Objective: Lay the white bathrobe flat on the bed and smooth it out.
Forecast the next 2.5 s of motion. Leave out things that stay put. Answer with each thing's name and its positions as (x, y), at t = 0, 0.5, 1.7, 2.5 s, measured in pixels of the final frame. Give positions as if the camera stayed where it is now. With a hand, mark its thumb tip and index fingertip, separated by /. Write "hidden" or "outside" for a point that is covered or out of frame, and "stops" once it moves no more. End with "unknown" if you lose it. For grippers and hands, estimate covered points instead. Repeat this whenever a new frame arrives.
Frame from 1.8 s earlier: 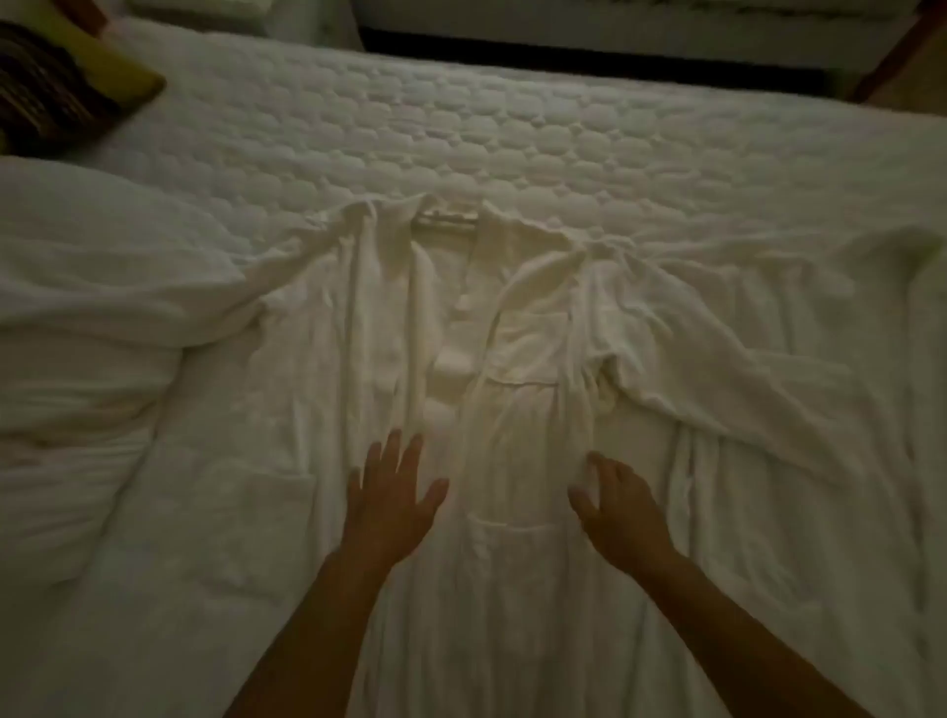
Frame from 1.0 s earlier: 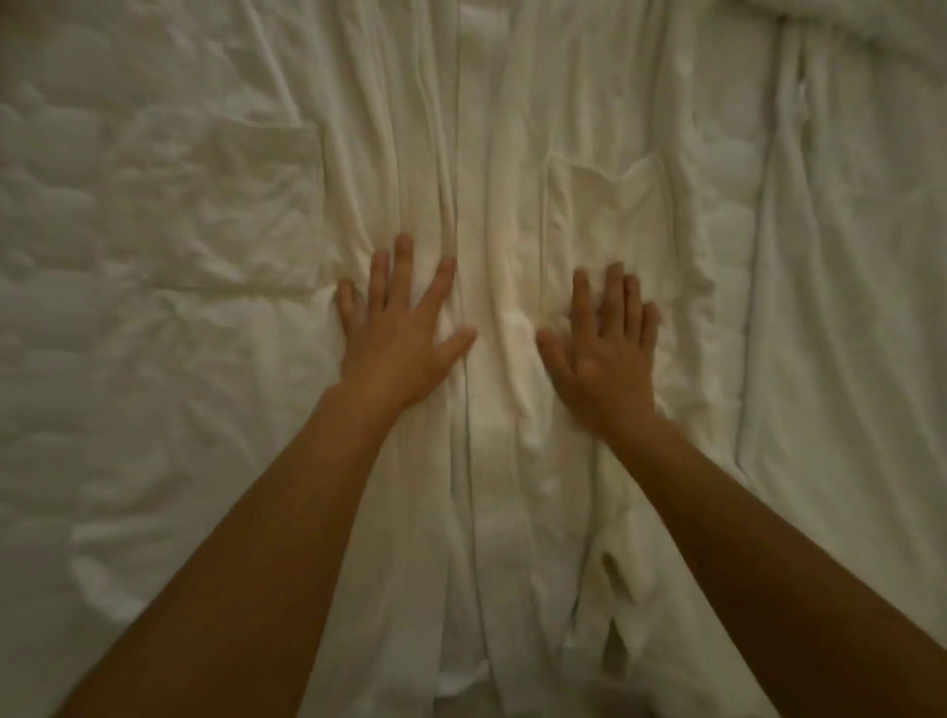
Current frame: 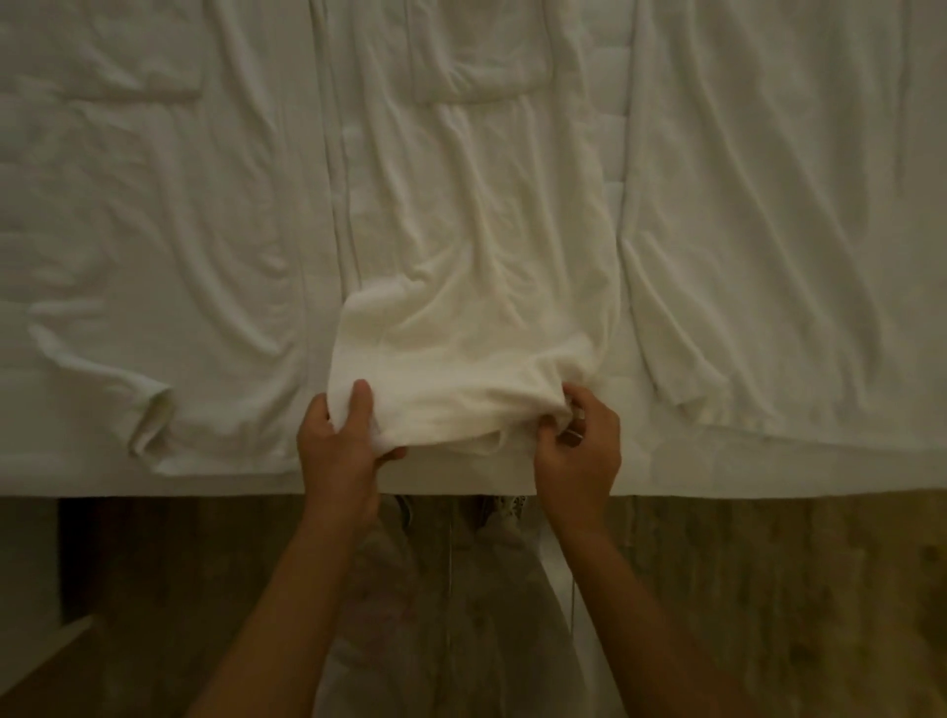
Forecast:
white bathrobe: (392, 178) (406, 167) (351, 153) (318, 181)
left hand: (361, 376)/(357, 377) (384, 348)/(382, 351) (205, 488)/(169, 473) (48, 410)/(53, 429)
right hand: (553, 413)/(573, 385) (609, 428)/(610, 391) (544, 484)/(595, 456) (295, 409)/(342, 393)

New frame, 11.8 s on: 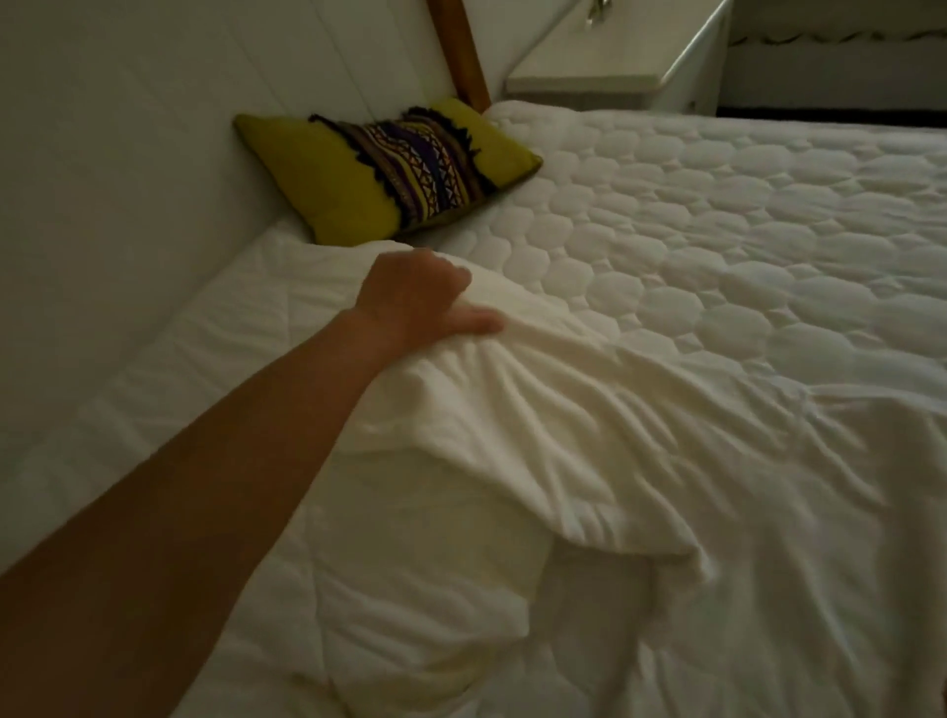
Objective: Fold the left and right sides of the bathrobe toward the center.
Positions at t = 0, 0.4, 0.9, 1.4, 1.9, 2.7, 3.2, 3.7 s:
white bathrobe: hidden hidden hidden (736, 635) (687, 586) (540, 493) (705, 591) (741, 598)

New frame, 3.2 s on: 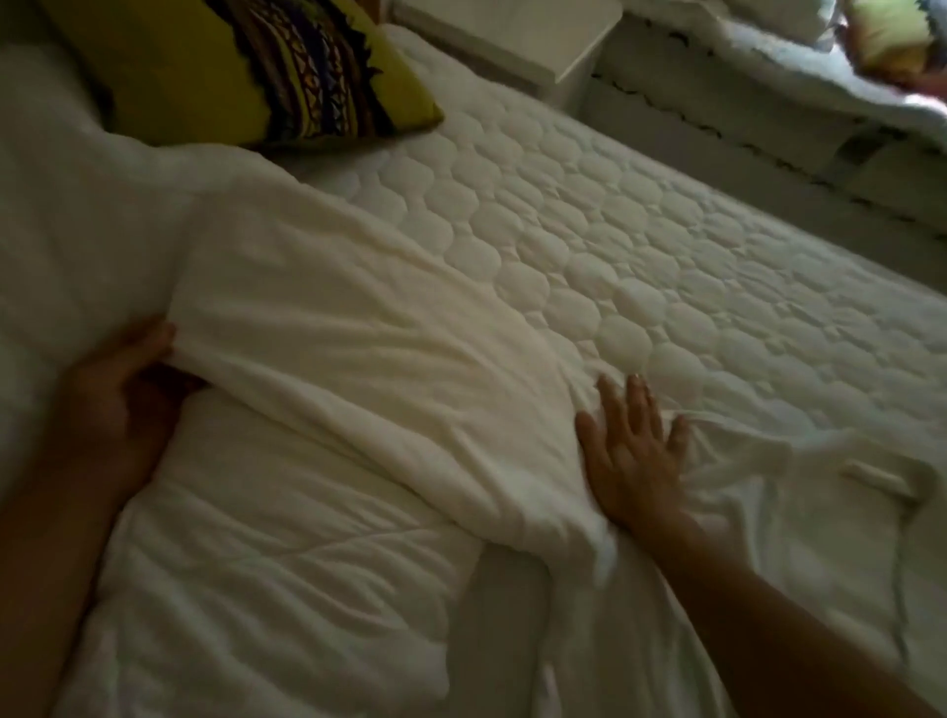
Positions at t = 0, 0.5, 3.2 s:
white bathrobe: (636, 607) (672, 611) hidden
left hand: (177, 316)/(200, 313) (248, 347)/(257, 352) unknown

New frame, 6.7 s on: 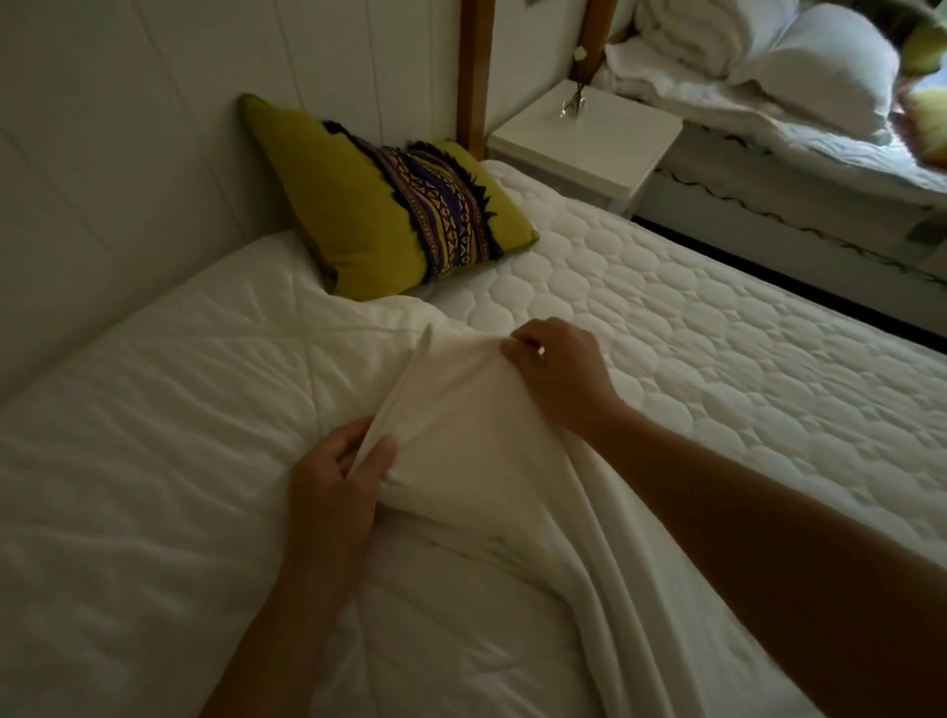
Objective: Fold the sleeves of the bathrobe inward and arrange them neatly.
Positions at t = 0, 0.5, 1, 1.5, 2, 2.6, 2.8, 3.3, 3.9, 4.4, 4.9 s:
white bathrobe: (651, 592) (744, 716) outside outside outside (792, 695) (787, 686) outside outside outside outside
right hand: (510, 340)/(507, 346) (637, 459)/(629, 463) (912, 626)/(878, 631) outside (914, 530)/(917, 515) (785, 629)/(818, 582) (780, 632)/(817, 582) (781, 624)/(815, 578) (788, 621)/(820, 578) (755, 615)/(786, 579) (788, 618)/(823, 575)

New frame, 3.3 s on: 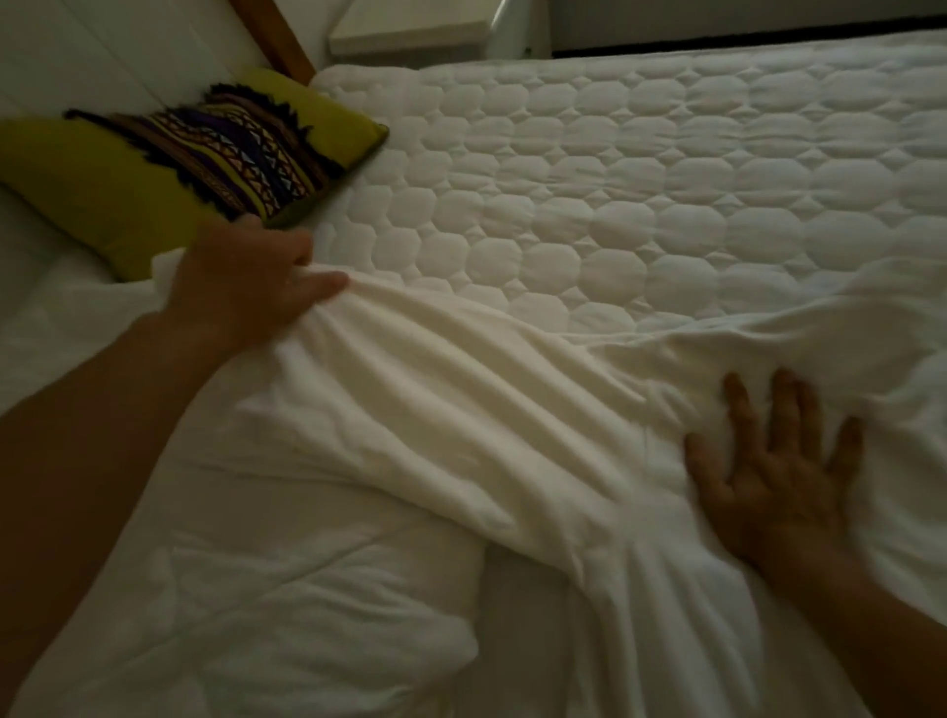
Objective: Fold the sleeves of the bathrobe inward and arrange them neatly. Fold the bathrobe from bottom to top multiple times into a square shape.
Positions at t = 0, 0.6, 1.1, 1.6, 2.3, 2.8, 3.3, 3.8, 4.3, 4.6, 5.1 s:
white bathrobe: (688, 577) (683, 627) (642, 588) (668, 615) (713, 680) outside outside outside hidden hidden outside
left hand: (348, 277)/(296, 274) (195, 328)/(173, 349) (161, 365)/(140, 392) (349, 376)/(322, 314) (365, 398)/(349, 338) outside outside unknown
right hand: (698, 443)/(739, 381) (701, 438)/(744, 379) (705, 441)/(745, 391) (699, 435)/(743, 375) (697, 436)/(739, 376) outside outside unknown

